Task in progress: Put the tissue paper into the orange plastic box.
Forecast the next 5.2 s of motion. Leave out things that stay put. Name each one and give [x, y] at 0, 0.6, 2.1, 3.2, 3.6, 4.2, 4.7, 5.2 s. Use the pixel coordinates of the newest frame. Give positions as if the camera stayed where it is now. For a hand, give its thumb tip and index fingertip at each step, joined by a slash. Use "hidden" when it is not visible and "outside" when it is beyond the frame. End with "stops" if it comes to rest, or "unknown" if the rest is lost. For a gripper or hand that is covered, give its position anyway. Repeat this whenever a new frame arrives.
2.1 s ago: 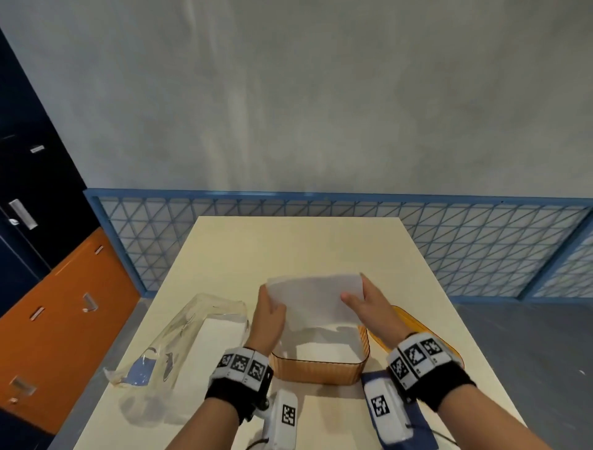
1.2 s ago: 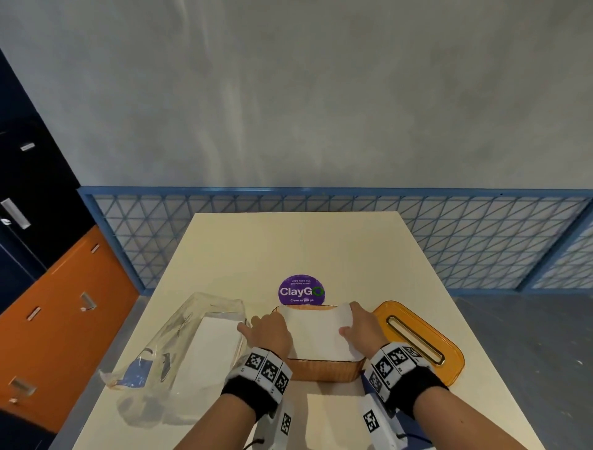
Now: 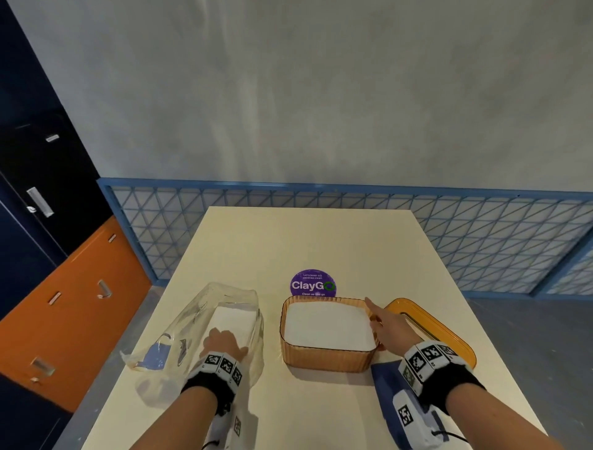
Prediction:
white tissue stack: [232, 327] [230, 327] [321, 287] [334, 313] [330, 298] [331, 321] [327, 326] [327, 329]
left hand: [245, 342]/[227, 335] [235, 345]/[228, 337] [328, 320]/[327, 288] [303, 304]/[301, 291] [296, 297]/[285, 281] [297, 314]/[300, 280] [287, 325]/[318, 315] [249, 304]/[254, 293]
right hand: [372, 319]/[367, 295] [372, 319]/[367, 296] [336, 276]/[330, 270] [360, 311]/[358, 300] [360, 303]/[361, 295] [360, 318]/[357, 290] [354, 345]/[329, 322] [363, 308]/[352, 290]

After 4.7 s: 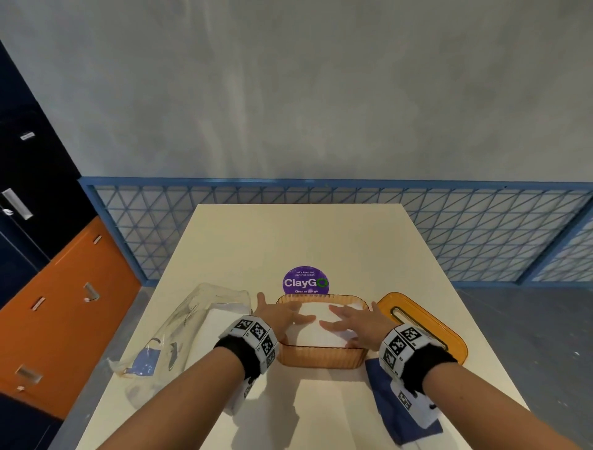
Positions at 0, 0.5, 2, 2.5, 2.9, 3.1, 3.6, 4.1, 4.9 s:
white tissue stack: [213, 334] hidden [213, 329] [214, 301] [296, 280] [319, 278] [328, 269] [324, 310] [329, 302]
left hand: [280, 324]/[311, 313] [241, 304]/[246, 293] [224, 339]/[222, 339] [209, 307]/[208, 313] [302, 310]/[297, 295] [285, 281]/[269, 264] [288, 274]/[272, 254] [298, 298]/[298, 295] [294, 286]/[297, 270]
right hand: [348, 342]/[323, 320] [356, 305]/[345, 287] [366, 313]/[364, 292] [358, 292]/[360, 271] [309, 258]/[304, 260] [336, 261]/[325, 253] [346, 263]/[338, 243] [344, 300]/[340, 284] [355, 283]/[364, 273]

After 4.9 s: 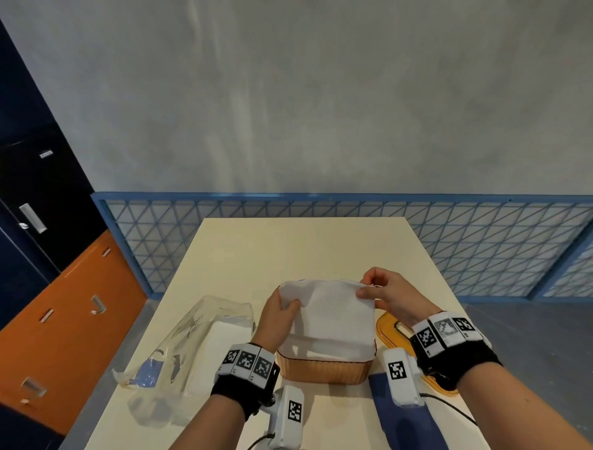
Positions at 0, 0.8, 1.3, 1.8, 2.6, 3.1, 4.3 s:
white tissue stack: [327, 314] [328, 321] [326, 334] [323, 338] [324, 337] [323, 337] [327, 340]
left hand: [296, 298]/[299, 283] [290, 315]/[282, 300] [285, 332]/[283, 304] [305, 353]/[309, 304] [304, 321]/[305, 314] [306, 315]/[305, 299] [330, 315]/[325, 310]
right hand: [356, 295]/[365, 286] [357, 311]/[355, 305] [355, 329]/[362, 298] [341, 344]/[331, 308] [343, 348]/[336, 302] [341, 344]/[335, 299] [342, 345]/[342, 312]

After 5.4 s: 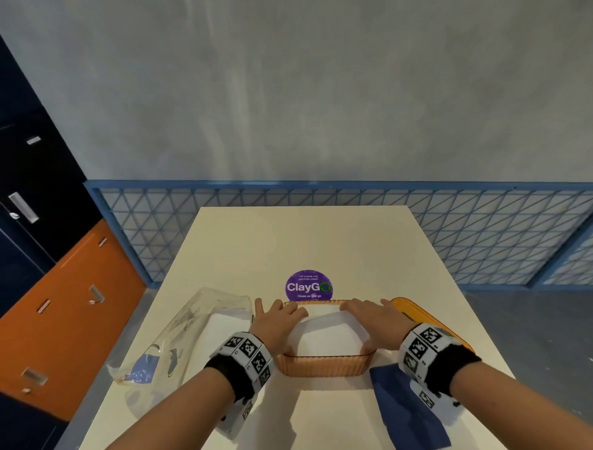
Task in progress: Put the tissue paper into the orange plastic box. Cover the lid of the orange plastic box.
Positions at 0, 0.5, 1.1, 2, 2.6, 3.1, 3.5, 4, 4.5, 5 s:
orange slotted plastic lid: [429, 328] [429, 328] [429, 328] [429, 328] [429, 328] [421, 336] [371, 307] [331, 322] [325, 321] [325, 326]
left hand: [287, 340]/[302, 309] [305, 334]/[307, 307] [303, 322]/[305, 325] [321, 361]/[322, 353] [359, 354]/[354, 326] [353, 357]/[352, 330] [362, 359]/[355, 330] [307, 357]/[302, 319] [284, 338]/[280, 320] [282, 336]/[279, 323]
right hand: [359, 350]/[341, 307] [359, 349]/[346, 308] [355, 333]/[353, 327] [352, 320]/[357, 308] [372, 320]/[379, 302] [414, 368]/[434, 320] [374, 345]/[381, 278] [349, 353]/[335, 284] [343, 356]/[325, 287] [338, 353]/[327, 294]

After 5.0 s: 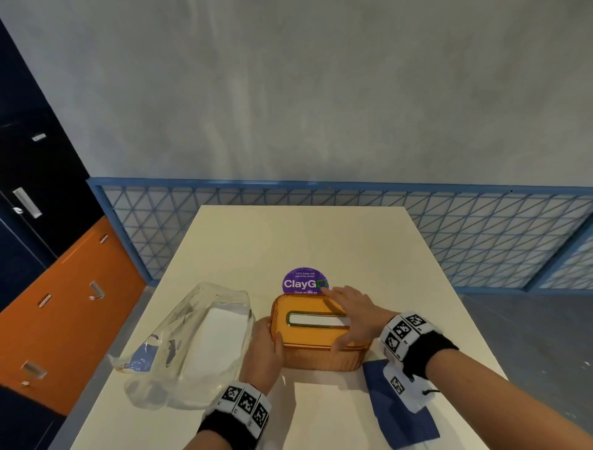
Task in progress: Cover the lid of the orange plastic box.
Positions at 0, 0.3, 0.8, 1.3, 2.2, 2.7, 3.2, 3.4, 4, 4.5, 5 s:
white tissue stack: [319, 320] [319, 320] [319, 320] [314, 319] [311, 318] [306, 318] [318, 316] [330, 317] [330, 318] [322, 320] [324, 322]
left hand: [278, 329]/[275, 317] [307, 319]/[307, 319] [307, 328]/[308, 332] [305, 323]/[305, 322] [304, 323]/[303, 327] [304, 324]/[304, 327] [310, 318]/[310, 313] [312, 313]/[316, 308] [317, 329]/[318, 321] [313, 309]/[317, 309] [318, 315]/[318, 311]
right hand: [331, 346]/[322, 289] [337, 325]/[330, 320] [339, 342]/[336, 332] [331, 336]/[323, 326] [324, 337]/[311, 324] [325, 339]/[312, 330] [319, 325]/[305, 309] [325, 292]/[319, 285] [339, 307]/[335, 298] [329, 313]/[325, 305] [332, 316]/[330, 314]

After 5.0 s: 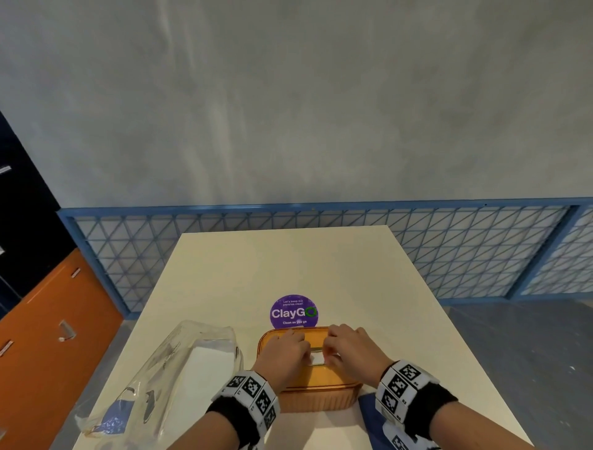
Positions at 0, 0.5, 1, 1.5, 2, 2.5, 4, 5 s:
white tissue stack: [316, 358] [315, 357] [319, 362] [324, 357] [313, 353] [313, 349] [311, 336] [309, 321]
left hand: [309, 350]/[308, 345] [304, 345]/[305, 343] [316, 353]/[312, 349] [317, 354]/[316, 351] [283, 350]/[282, 348] [278, 351]/[277, 345] [277, 327]/[279, 329] [277, 324]/[276, 325]
right hand: [324, 350]/[322, 347] [326, 349]/[324, 348] [327, 353]/[320, 348] [330, 353]/[330, 352] [341, 355]/[332, 347] [343, 351]/[341, 349] [346, 335]/[344, 338] [340, 323]/[347, 328]

